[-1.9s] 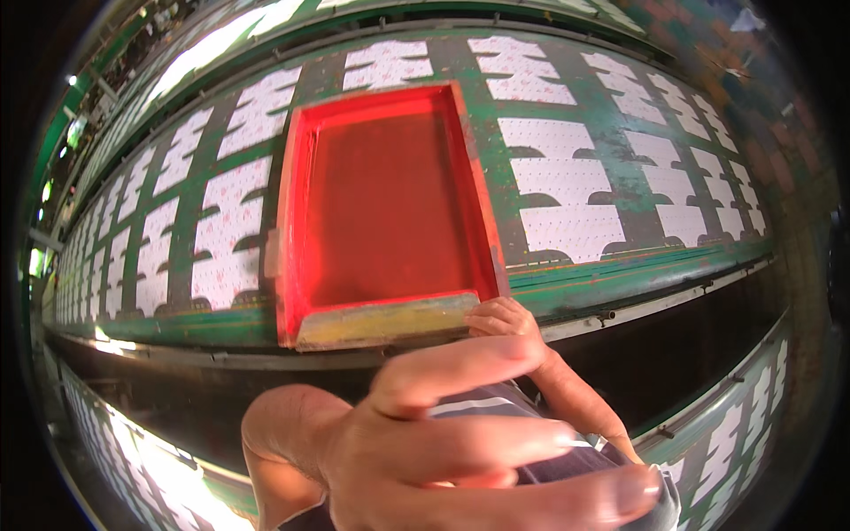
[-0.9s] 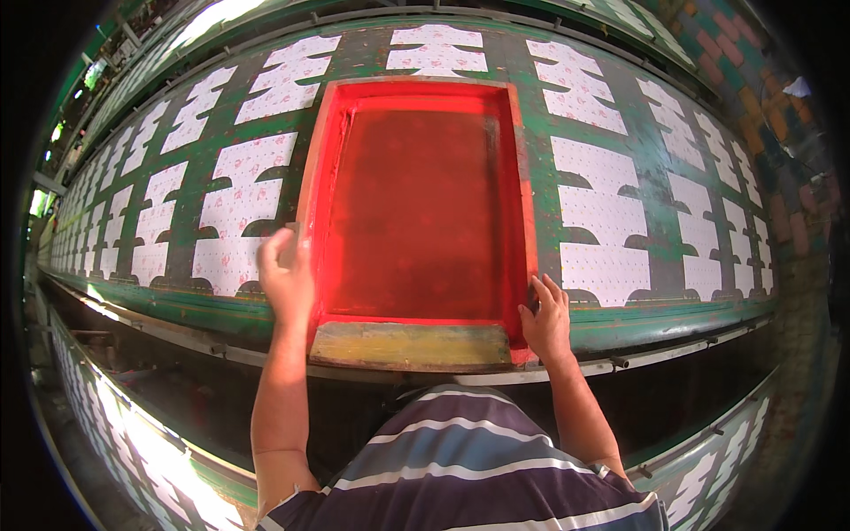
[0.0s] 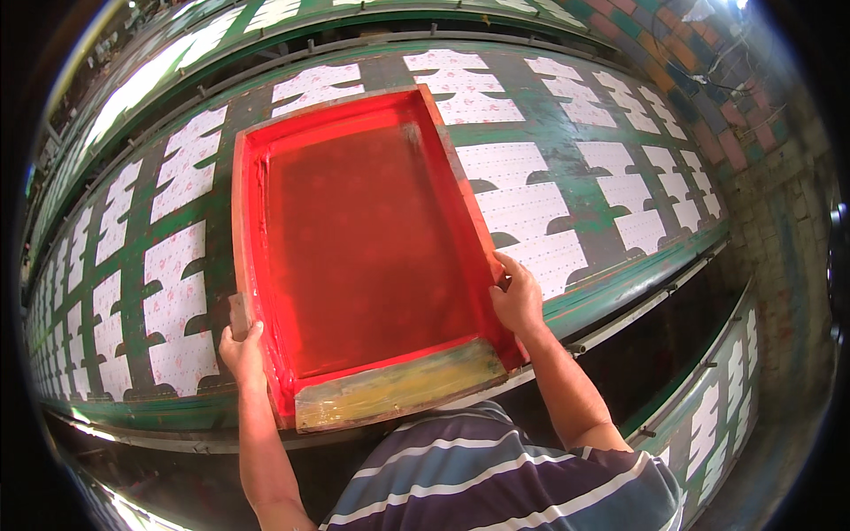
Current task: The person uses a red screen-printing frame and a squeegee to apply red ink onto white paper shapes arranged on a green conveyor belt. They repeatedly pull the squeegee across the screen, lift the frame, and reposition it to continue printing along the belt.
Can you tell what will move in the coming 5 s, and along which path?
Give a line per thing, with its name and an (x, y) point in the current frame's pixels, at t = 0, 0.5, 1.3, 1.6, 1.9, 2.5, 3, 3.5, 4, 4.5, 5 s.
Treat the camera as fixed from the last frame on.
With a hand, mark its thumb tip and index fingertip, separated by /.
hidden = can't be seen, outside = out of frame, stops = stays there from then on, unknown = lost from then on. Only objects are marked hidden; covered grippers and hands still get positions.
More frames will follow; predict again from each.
red screen-printing frame: (365, 246) (476, 219) (507, 216) stops
wooden squeegee: (401, 388) (401, 388) (401, 388) (556, 329) (557, 313) (560, 319) (517, 200) (484, 123) (493, 143) (542, 245) (564, 318)
left hand: (256, 322)/(247, 320) (390, 295)/(371, 290) (440, 286)/(421, 289) (441, 284)/(418, 286) (447, 271)/(414, 266) (447, 271)/(418, 263) (438, 283)/(411, 275) (432, 294)/(407, 288) (436, 288)/(410, 284) (437, 276)/(412, 270) (434, 270)/(407, 264)
right hand: (495, 290)/(497, 255) (587, 264)/(585, 238) (601, 288)/(600, 261) (586, 328)/(569, 316) (569, 320)/(552, 309) (564, 329)/(550, 312) (519, 203)/(505, 195) (489, 126)/(475, 122) (498, 142)/(489, 143) (543, 247)/(529, 246) (558, 339)/(550, 317)

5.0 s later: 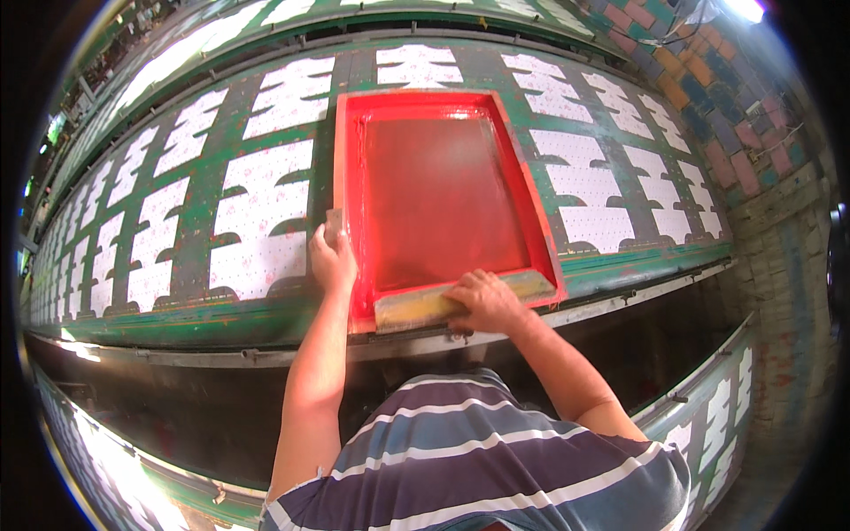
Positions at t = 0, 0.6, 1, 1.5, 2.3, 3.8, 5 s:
red screen-printing frame: (438, 196) (438, 196) (432, 195) (431, 198) (530, 183) (573, 190) (571, 196)
wooden squeegee: (465, 299) (459, 304) (459, 304) (459, 304) (459, 304) (618, 266) (586, 185)
left hand: (341, 232)/(321, 225) (338, 237)/(315, 248) (335, 240)/(312, 251) (342, 243)/(325, 256) (441, 219)/(429, 219) (529, 223)/(505, 223) (532, 222)/(513, 215)
right hand: (454, 320)/(447, 293) (547, 273)/(547, 261) (534, 259)/(539, 236) (545, 249)/(539, 229) (615, 233)/(612, 221) (623, 283)/(617, 267) (585, 190)/(576, 180)

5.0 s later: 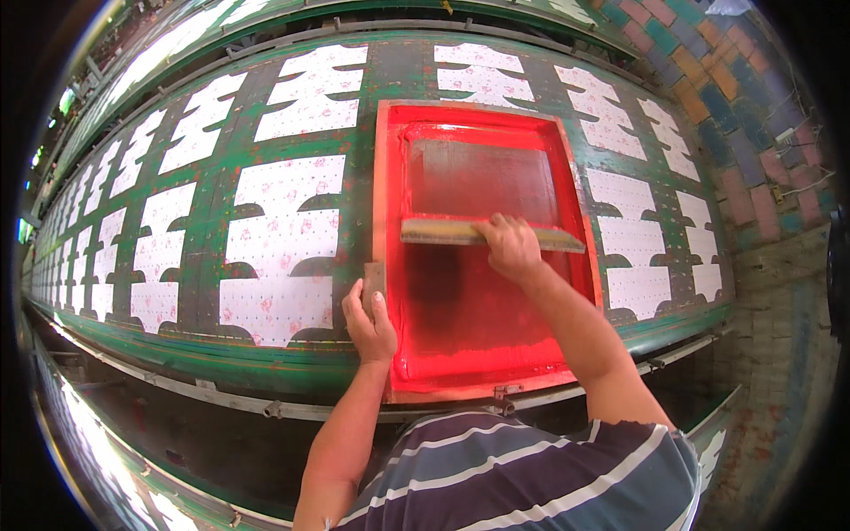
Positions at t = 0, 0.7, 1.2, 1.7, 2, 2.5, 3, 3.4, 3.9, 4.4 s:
red screen-printing frame: (481, 242) (481, 242) (481, 242) (481, 242) (481, 242) (481, 242) (483, 244) (490, 245) (552, 232) (606, 240)
wooden squeegee: (491, 235) (483, 129) (499, 202) (508, 350) (503, 375) stops
left hand: (377, 294)/(359, 280) (365, 304)/(354, 297) (364, 293)/(355, 286) (375, 282)/(358, 270) (381, 279)/(354, 267) (361, 281)/(341, 286) (355, 288)/(342, 286) (358, 290)/(347, 289) (445, 274)/(433, 272) (550, 283)/(541, 284)
right hand: (493, 240)/(478, 227) (484, 131)/(469, 124) (498, 205)/(481, 200) (506, 354)/(491, 343) (488, 395)/(486, 366) (570, 359)/(574, 340) (578, 319)/(585, 292) (590, 317)/(595, 288) (643, 295)/(646, 269) (676, 300)/(680, 277)

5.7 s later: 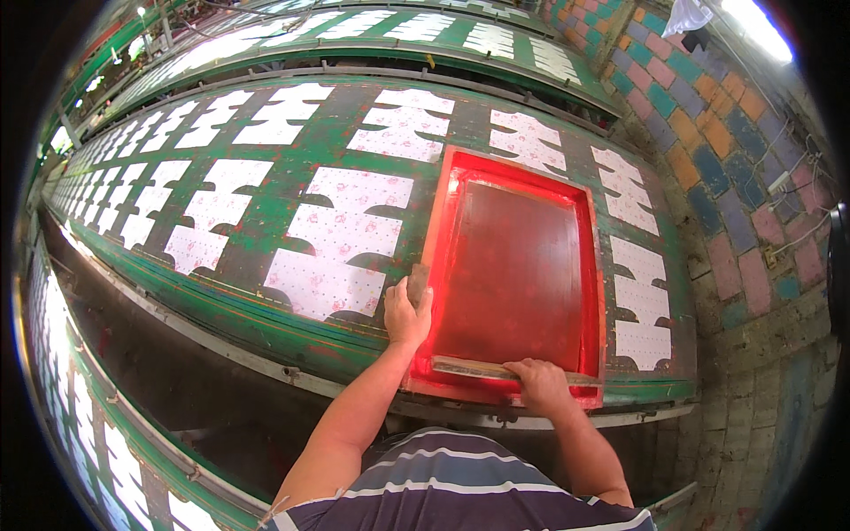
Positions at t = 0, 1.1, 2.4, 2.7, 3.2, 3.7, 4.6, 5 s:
wooden squeegee: (515, 373) (523, 239) (526, 311) (518, 375) (513, 389) stops
left hand: (429, 289)/(406, 278) (410, 299)/(395, 285) (413, 294)/(396, 278) (421, 292)/(401, 274) (419, 285)/(399, 270) (381, 278)/(378, 279) (377, 270)/(367, 272) (387, 273)/(374, 274)
right hand: (515, 388)/(507, 367) (524, 244)/(515, 235) (524, 316)/(514, 309) (512, 383)/(508, 369) (499, 418)/(507, 387) (607, 397)/(606, 389) (740, 436)/(757, 428) (621, 385)/(623, 365)

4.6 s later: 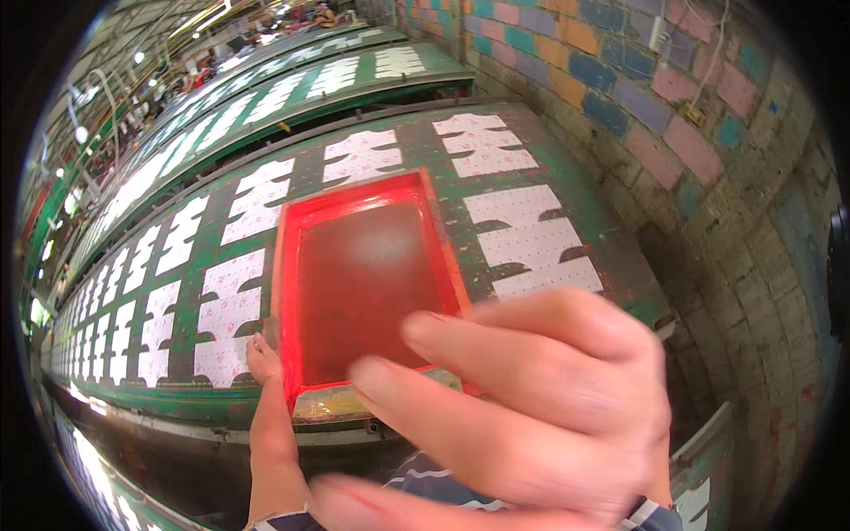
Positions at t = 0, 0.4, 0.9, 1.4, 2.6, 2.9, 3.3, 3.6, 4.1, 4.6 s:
red screen-printing frame: (365, 289) (365, 289) (365, 289) (367, 293) (459, 256) (518, 254) (533, 250) (533, 253) stops
wooden squeegee: (365, 398) (365, 398) (365, 398) (365, 398) (365, 398) (365, 398) (365, 398) (365, 398) (573, 339) (581, 332)
left hand: (258, 334)/(259, 338) (266, 333)/(263, 337) (286, 340)/(278, 343) (292, 345)/(281, 348) (350, 316)/(342, 315) (424, 312)/(415, 313) (449, 310)/(439, 312) (452, 310)/(437, 311) (461, 306)/(444, 313) (466, 297)/(438, 294)
right hand: (418, 466)/(328, 461) (454, 364)/(428, 342) (478, 352)/(481, 326) (481, 342)/(485, 311) (569, 291)/(565, 269) (615, 288)/(613, 267) (628, 289)/(627, 268) (625, 292)/(625, 268) (599, 346)/(582, 332) (592, 337)/(574, 329)

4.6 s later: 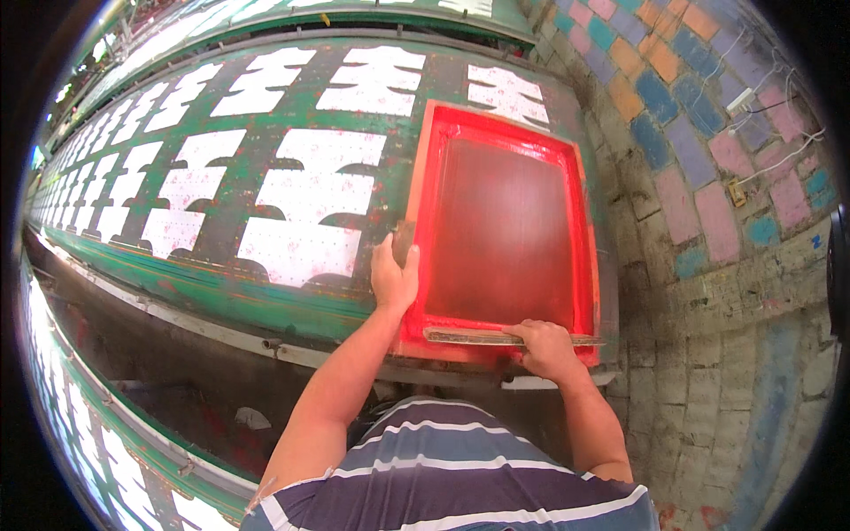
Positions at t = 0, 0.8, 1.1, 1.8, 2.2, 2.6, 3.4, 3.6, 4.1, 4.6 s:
wooden squeegee: (513, 339) (514, 220) (514, 160) (513, 144) (515, 163) (517, 269) (507, 347) stops
left hand: (414, 248)/(389, 233) (393, 257)/(377, 243) (384, 263)/(365, 248) (380, 264)/(342, 249) (386, 262)/(354, 245) (399, 253)/(371, 232) (405, 249)/(378, 230) (400, 252)/(374, 237) (395, 250)/(369, 252) (399, 250)/(375, 256)
right hand: (524, 348)/(509, 330) (514, 235)/(504, 220) (510, 167)/(501, 158) (515, 149)/(502, 141) (517, 168)/(506, 163) (518, 276)/(505, 267) (508, 372)/(510, 344) (567, 331)/(571, 312) (583, 291)/(588, 272) (614, 287)/(604, 272)

